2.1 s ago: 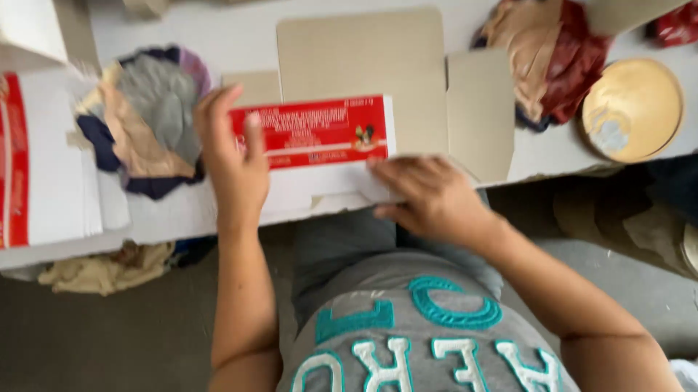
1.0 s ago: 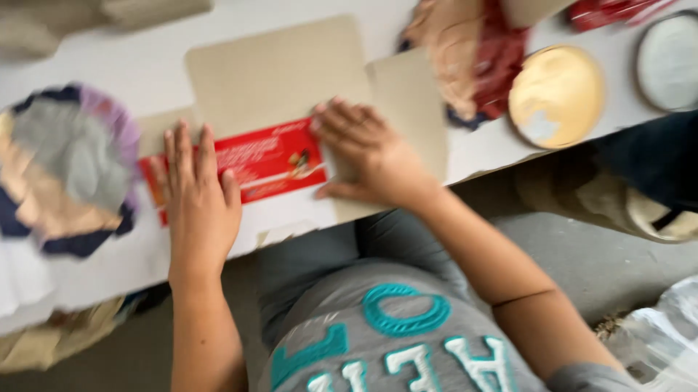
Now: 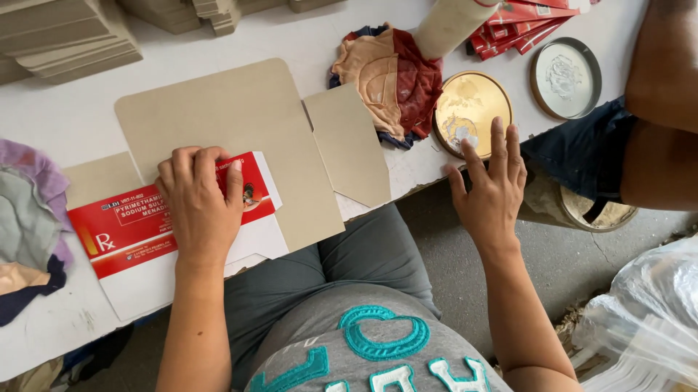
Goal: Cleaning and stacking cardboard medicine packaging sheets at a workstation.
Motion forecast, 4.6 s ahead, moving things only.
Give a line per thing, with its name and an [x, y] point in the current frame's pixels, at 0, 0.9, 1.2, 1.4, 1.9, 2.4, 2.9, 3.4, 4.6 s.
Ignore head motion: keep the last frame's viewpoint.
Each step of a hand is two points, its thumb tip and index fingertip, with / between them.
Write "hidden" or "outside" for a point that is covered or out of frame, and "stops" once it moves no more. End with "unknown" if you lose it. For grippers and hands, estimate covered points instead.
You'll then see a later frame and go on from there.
grey, peach and navy patchwork cloth pad: [27, 226] [27, 226] [27, 226] [27, 226] [27, 226] [27, 226] [27, 226] [27, 226] [3, 238]
red and white flat medicine carton: [229, 174] [225, 180] [224, 179] [223, 179] [224, 180] [236, 177] [236, 170] [206, 183] [216, 187]
left hand: [238, 163]/[225, 159] [244, 172]/[230, 163] [244, 173]/[231, 164] [244, 172]/[229, 164] [244, 172]/[228, 165] [242, 171]/[230, 162] [241, 173]/[229, 159] [237, 173]/[225, 156] [21, 232]/outside
right hand: [449, 170]/[465, 146] [280, 183]/[249, 164] [279, 181]/[244, 165] [299, 208]/[261, 193] [315, 228]/[272, 210] [371, 174]/[389, 135] [366, 163]/[389, 126] [287, 187]/[279, 138] [282, 191]/[273, 141]

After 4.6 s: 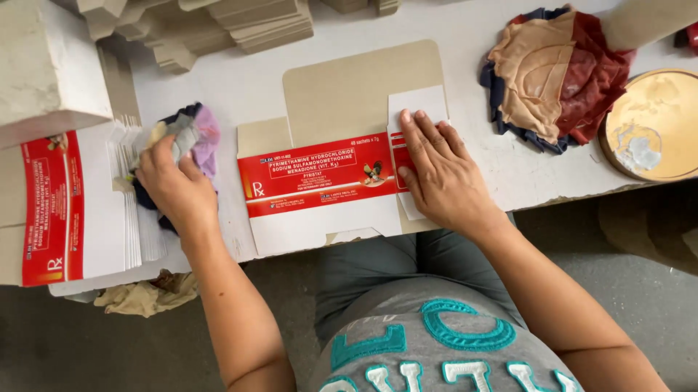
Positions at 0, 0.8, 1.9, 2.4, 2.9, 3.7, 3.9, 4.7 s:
grey, peach and navy patchwork cloth pad: [178, 158] [361, 160] [181, 144] stops
left hand: [194, 155]/[179, 135] [398, 175]/[382, 127] [305, 158]/[264, 122] [316, 162]/[274, 120] [235, 184]/[221, 127] [282, 155]/[246, 125] [292, 160]/[252, 125] [374, 128]/[362, 122]
right hand: [404, 164]/[409, 112] [417, 170]/[425, 111] [380, 199]/[416, 107] [383, 142]/[404, 48] unknown

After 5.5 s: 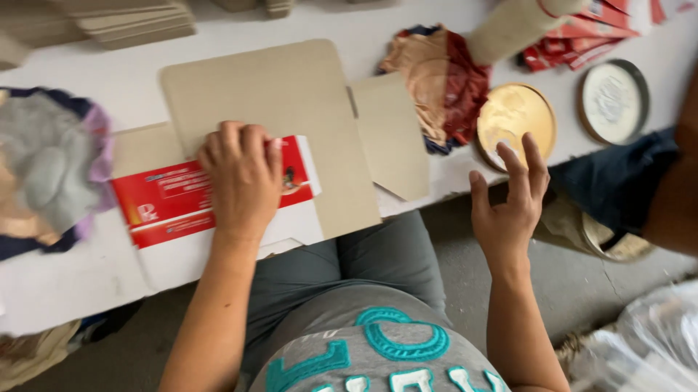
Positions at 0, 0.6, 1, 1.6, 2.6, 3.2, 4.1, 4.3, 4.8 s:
red and white flat medicine carton: [270, 155] [266, 155] [264, 156] [266, 158] [267, 160] [266, 159] [252, 160] [245, 157] [245, 162]
right hand: [473, 173]/[496, 148] [294, 189]/[289, 142] [307, 232]/[301, 186] [292, 196]/[289, 147] [308, 250]/[308, 203] [320, 192]/[327, 160] [392, 158]/[414, 107] [325, 149]/[340, 91] [305, 178]/[302, 129]

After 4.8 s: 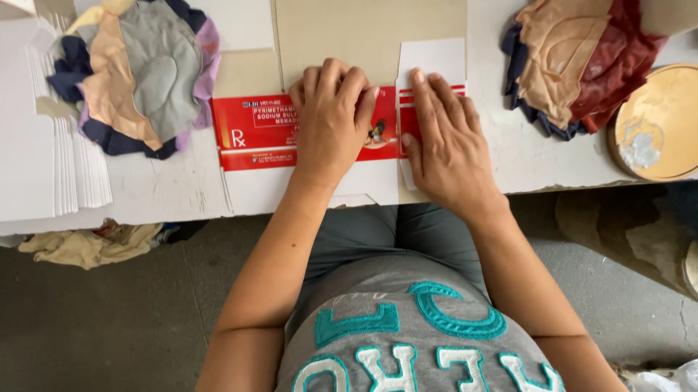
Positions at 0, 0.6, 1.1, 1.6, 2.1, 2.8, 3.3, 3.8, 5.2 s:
grey, peach and navy patchwork cloth pad: [136, 76] [136, 76] [285, 63] [369, 123] [369, 177] [137, 68] stops
red and white flat medicine carton: [349, 100] [352, 93] [363, 96] [353, 98] [354, 100] [354, 98] [361, 90] [361, 105] hidden
left hand: [379, 87]/[364, 88] [366, 80]/[353, 57] [302, 108]/[281, 67] [410, 153]/[395, 83] [409, 199]/[399, 137] [286, 121]/[264, 58] [322, 124]/[281, 64] [286, 113]/[239, 54] [352, 114]/[353, 74]
right hand: [407, 130]/[421, 72] [396, 138]/[430, 65] [428, 128]/[443, 68] [430, 137]/[464, 69] [418, 137]/[453, 65] [384, 165]/[460, 61] [394, 158]/[459, 46] unknown

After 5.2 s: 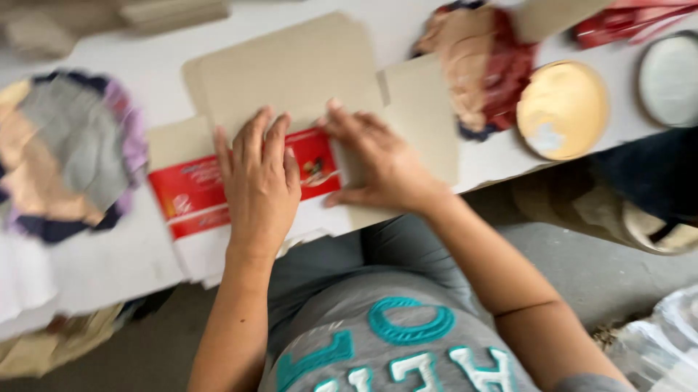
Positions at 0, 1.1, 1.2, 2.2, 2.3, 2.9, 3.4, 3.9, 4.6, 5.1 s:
red and white flat medicine carton: [300, 139] [303, 136] [304, 138] [301, 140] [300, 140] [305, 144] [306, 141] [286, 141] [280, 147] [285, 138]
left hand: [286, 157]/[278, 121] [316, 133]/[305, 120] [317, 132]/[307, 122] [317, 134]/[307, 126] [317, 135]/[307, 126] [313, 134]/[307, 128] [307, 136]/[305, 128] [305, 144]/[307, 129] [300, 140]/[307, 131] [352, 181]/[329, 117]
right hand: [328, 208]/[337, 104] [489, 159]/[515, 127] [425, 167]/[442, 127] [339, 216]/[335, 170] [343, 227]/[339, 182] [403, 176]/[416, 140] [428, 136]/[449, 84] [360, 151]/[357, 102] [323, 216]/[338, 105] [353, 150]/[343, 96]

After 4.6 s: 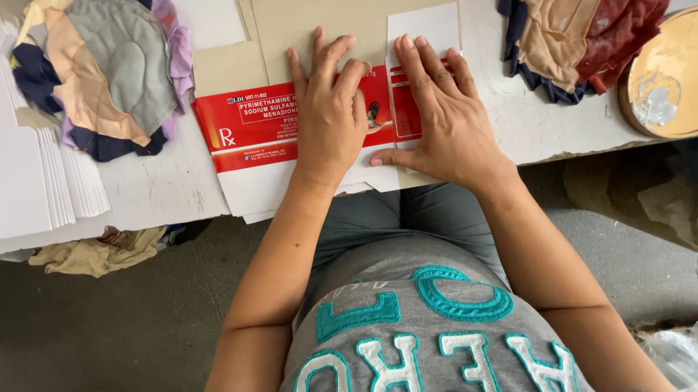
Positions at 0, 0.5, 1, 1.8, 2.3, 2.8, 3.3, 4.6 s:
red and white flat medicine carton: [333, 89] [340, 79] [347, 89] hidden hidden hidden hidden hidden
red and white flat medicine carton: hidden hidden hidden [350, 75] [367, 75] [368, 75] [367, 73] [366, 81]
left hand: [353, 85]/[363, 74] [405, 137]/[391, 60] [407, 142]/[390, 59] [270, 84]/[252, 35] [257, 95]/[231, 59] [289, 120]/[247, 71] [289, 126]/[250, 68] [297, 103]/[267, 85]
right hand: [370, 171]/[408, 42] [413, 101]/[417, 32] unknown

